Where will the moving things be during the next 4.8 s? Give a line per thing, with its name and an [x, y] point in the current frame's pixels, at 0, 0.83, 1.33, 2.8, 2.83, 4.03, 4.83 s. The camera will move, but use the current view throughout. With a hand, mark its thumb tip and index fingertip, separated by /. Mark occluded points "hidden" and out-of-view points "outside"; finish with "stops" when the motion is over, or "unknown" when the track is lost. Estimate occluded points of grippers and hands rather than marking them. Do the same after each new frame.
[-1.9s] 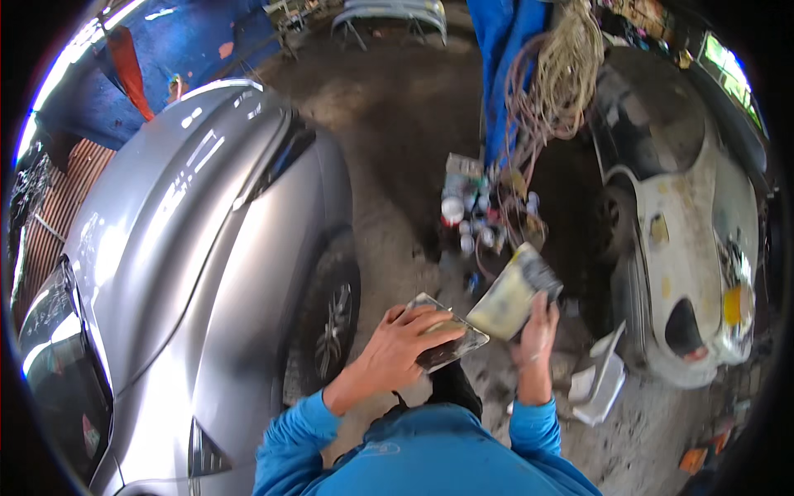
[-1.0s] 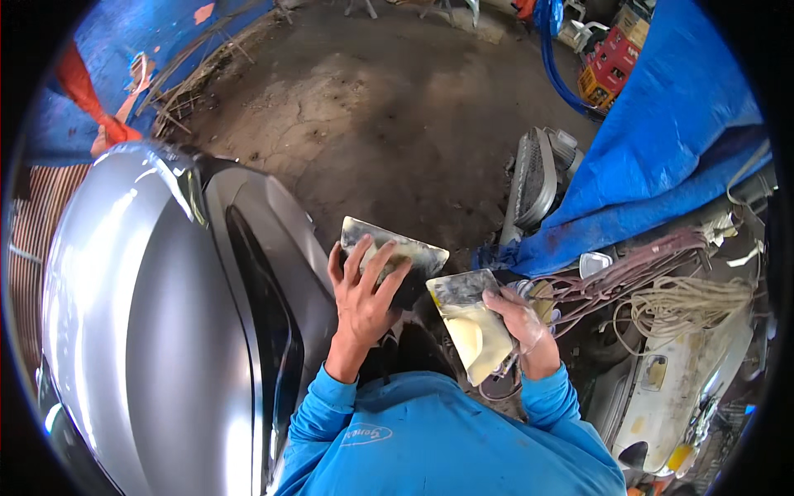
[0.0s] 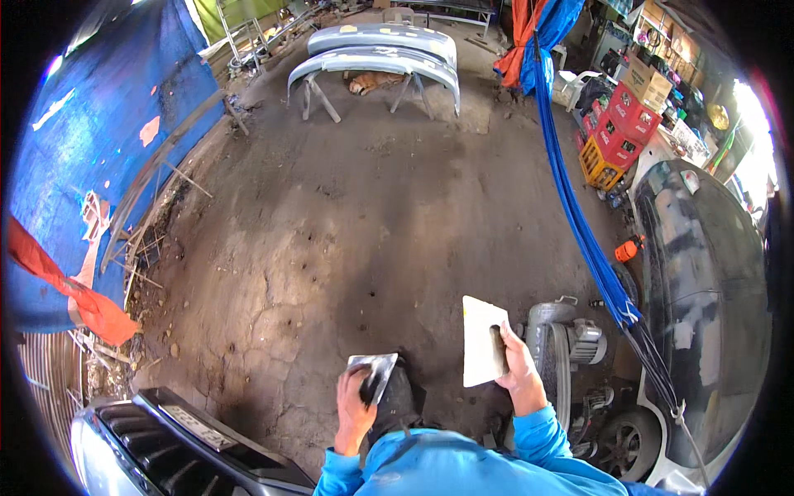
dark metal putty spreader: [372, 376] [457, 140] [465, 86] [474, 30] [474, 29] [458, 19] [460, 35]
metal putty spreader coated in yellow filler: [485, 341] [529, 150] [514, 81] [484, 31] [483, 31] [459, 24] [467, 45]
left hand: [373, 393]/[369, 371] [451, 149]/[458, 133] [464, 93]/[467, 81] [478, 33]/[473, 27] [477, 32]/[473, 26] [461, 21]/[457, 18] [462, 35]/[464, 34]
right hand: [505, 321]/[481, 324] [541, 145]/[529, 145] [522, 76]/[513, 80] [482, 26]/[479, 32] [481, 26]/[478, 32] [456, 21]/[455, 26] [467, 43]/[464, 47]

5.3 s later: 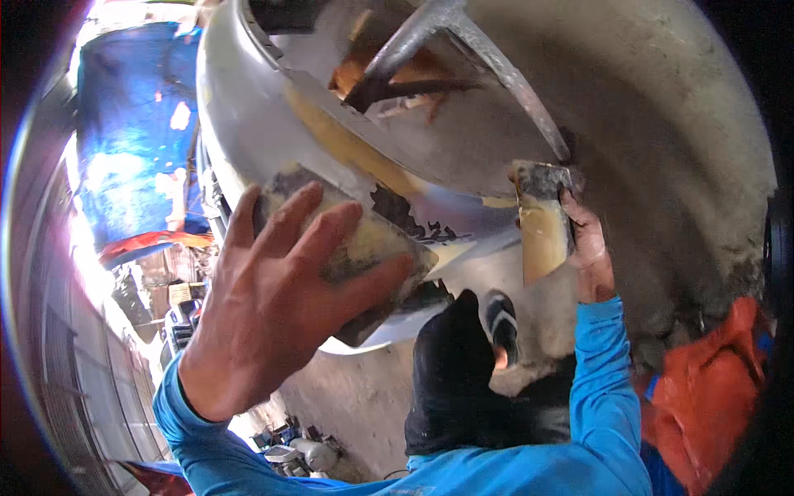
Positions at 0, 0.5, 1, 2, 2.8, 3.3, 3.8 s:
dark metal putty spreader: [347, 254] [376, 223] [363, 235] [351, 283] [356, 256] [404, 240] [386, 279]
metal putty spreader coated in yellow filler: [543, 219] [524, 206] [517, 204] [519, 202] [520, 200] [513, 199] [506, 197]
left hand: [350, 283]/[397, 265] [366, 252]/[404, 225] [350, 272]/[399, 247] [354, 309]/[390, 282] [355, 283]/[396, 256] [417, 268]/[439, 236] [407, 298]/[431, 265]
right hand: [566, 191]/[536, 182] [540, 178]/[515, 174] [537, 176]/[511, 173] [538, 176]/[512, 178] [539, 175]/[512, 177] [532, 174]/[512, 176] [526, 172]/[505, 168]

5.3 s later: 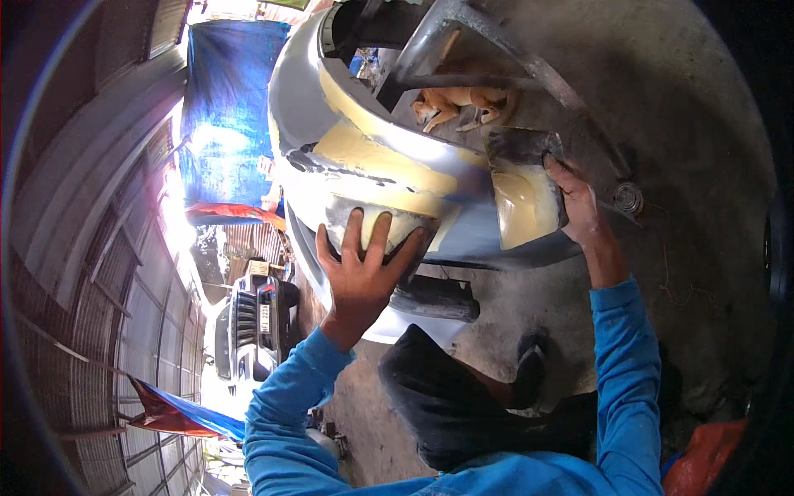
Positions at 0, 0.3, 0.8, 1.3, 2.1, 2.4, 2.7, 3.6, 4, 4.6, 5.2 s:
dark metal putty spreader: [382, 239] [393, 192] [383, 224] [379, 207] [393, 204] [377, 246] [339, 203] [359, 231] [384, 180] [368, 241] [323, 193]
left hand: [397, 252]/[421, 231] [411, 219]/[437, 188] [397, 243]/[424, 222] [392, 232]/[421, 213] [405, 233]/[436, 205] [390, 267]/[414, 240] [350, 226]/[377, 193] [366, 253]/[393, 232] [393, 206]/[420, 182] [381, 266]/[404, 239] [327, 219]/[356, 190]

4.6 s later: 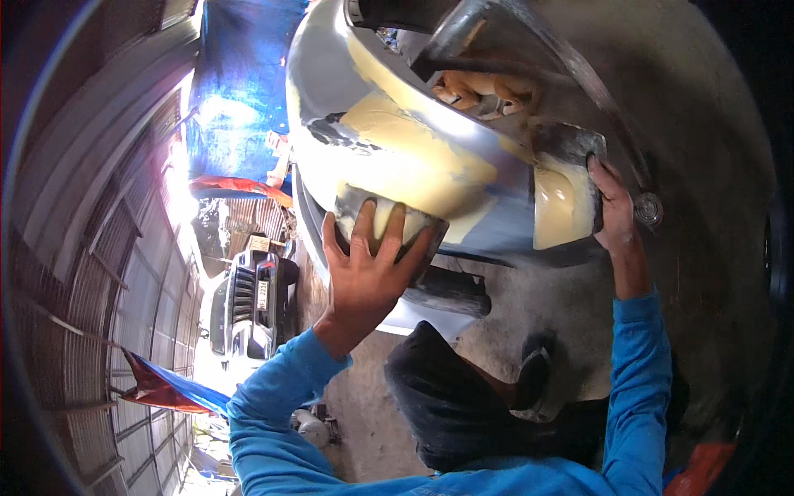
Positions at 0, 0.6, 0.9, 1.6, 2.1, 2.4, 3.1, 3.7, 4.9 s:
dark metal putty spreader: [388, 228] [346, 173] [340, 165] [374, 126] [334, 157] [320, 188] [344, 164] [371, 133] [444, 299]
metal putty spreader coated in yellow filler: [568, 185] [571, 183] [573, 186] [569, 185] [576, 184] [575, 188] [593, 206] [595, 207] [513, 241]
left hand: [400, 256]/[428, 230] [348, 202]/[385, 172] [331, 184]/[372, 154] [345, 125]/[399, 116] [334, 190]/[352, 163] [333, 228]/[344, 193] [342, 194]/[384, 172] [352, 143]/[394, 130] [443, 337]/[482, 314]
right hand: [593, 159]/[569, 154] [592, 161]/[569, 157] [596, 159]/[574, 156] [597, 161]/[572, 156] [599, 165]/[577, 160] [599, 166]/[574, 162] [635, 195]/[590, 167] [638, 197]/[596, 169] [540, 227]/[519, 214]

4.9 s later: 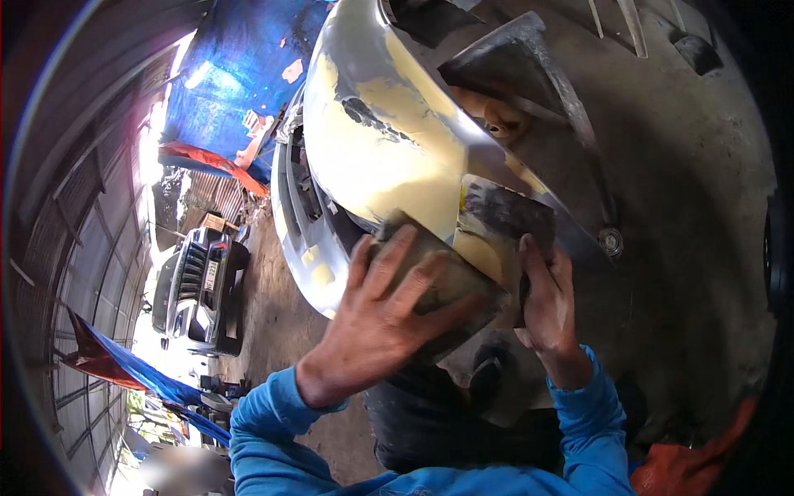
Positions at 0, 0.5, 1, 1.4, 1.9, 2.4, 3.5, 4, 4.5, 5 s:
dark metal putty spreader: [437, 288] [361, 167] [359, 169] [367, 151] [349, 141] [336, 145] [413, 287] [342, 218] [356, 140] [367, 145]
metal putty spreader coated in yellow filler: [502, 246] [577, 218] [582, 216] [582, 217] [586, 219] [575, 221] [519, 272] [551, 292] [559, 300] [559, 299]
left hand: [430, 325]/[474, 305] [363, 193]/[407, 178] [361, 193]/[401, 182] [365, 175]/[408, 162] [342, 165]/[378, 152] [332, 166]/[364, 155] [419, 321]/[436, 280] [352, 242]/[373, 219] [359, 177]/[406, 164] [367, 184]/[406, 173]
right hand: [529, 236]/[509, 223] [618, 214]/[599, 198] [623, 216]/[606, 198] [625, 217]/[606, 198] [631, 219]/[611, 201] [619, 217]/[603, 205] [524, 286]/[532, 262] [590, 270]/[559, 256] [593, 286]/[570, 272] [592, 282]/[576, 268]

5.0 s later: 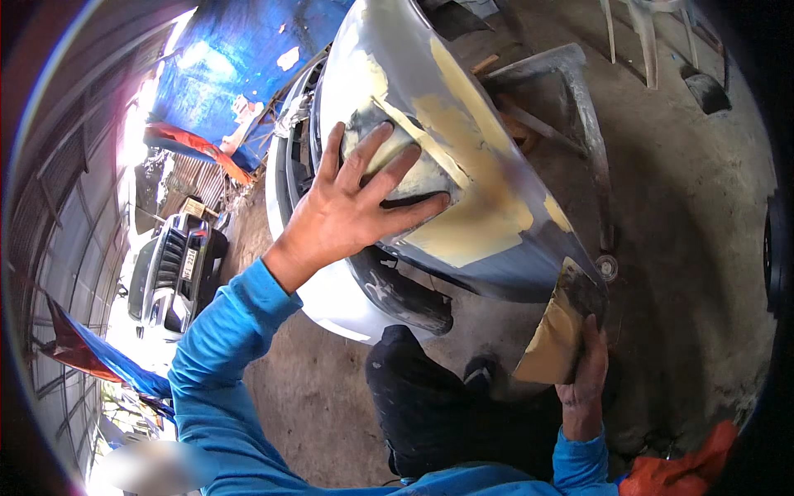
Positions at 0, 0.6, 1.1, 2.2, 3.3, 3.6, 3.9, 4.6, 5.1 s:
dark metal putty spreader: [399, 165] [388, 147] [378, 171] [490, 387] [485, 390] [436, 360] [390, 304] [291, 325] [257, 276]
metal putty spreader coated in yellow filler: [561, 326] [557, 331] [559, 329] [543, 334] [564, 320] [613, 303] [633, 107] outside [377, 26]
left hand: [394, 205]/[439, 201] [364, 179]/[433, 182] [377, 203]/[417, 202] [502, 420]/[536, 398] [492, 417]/[533, 403] [439, 375]/[438, 337] [390, 321]/[397, 298] [278, 330]/[305, 304] [246, 284]/[274, 255]
right hand: [593, 314]/[577, 298] [591, 321]/[574, 306] [592, 320]/[574, 306] [568, 326]/[554, 323] [592, 314]/[588, 305] [605, 339]/[646, 280] [624, 102]/[618, 80] outside [369, 13]/[377, 33]

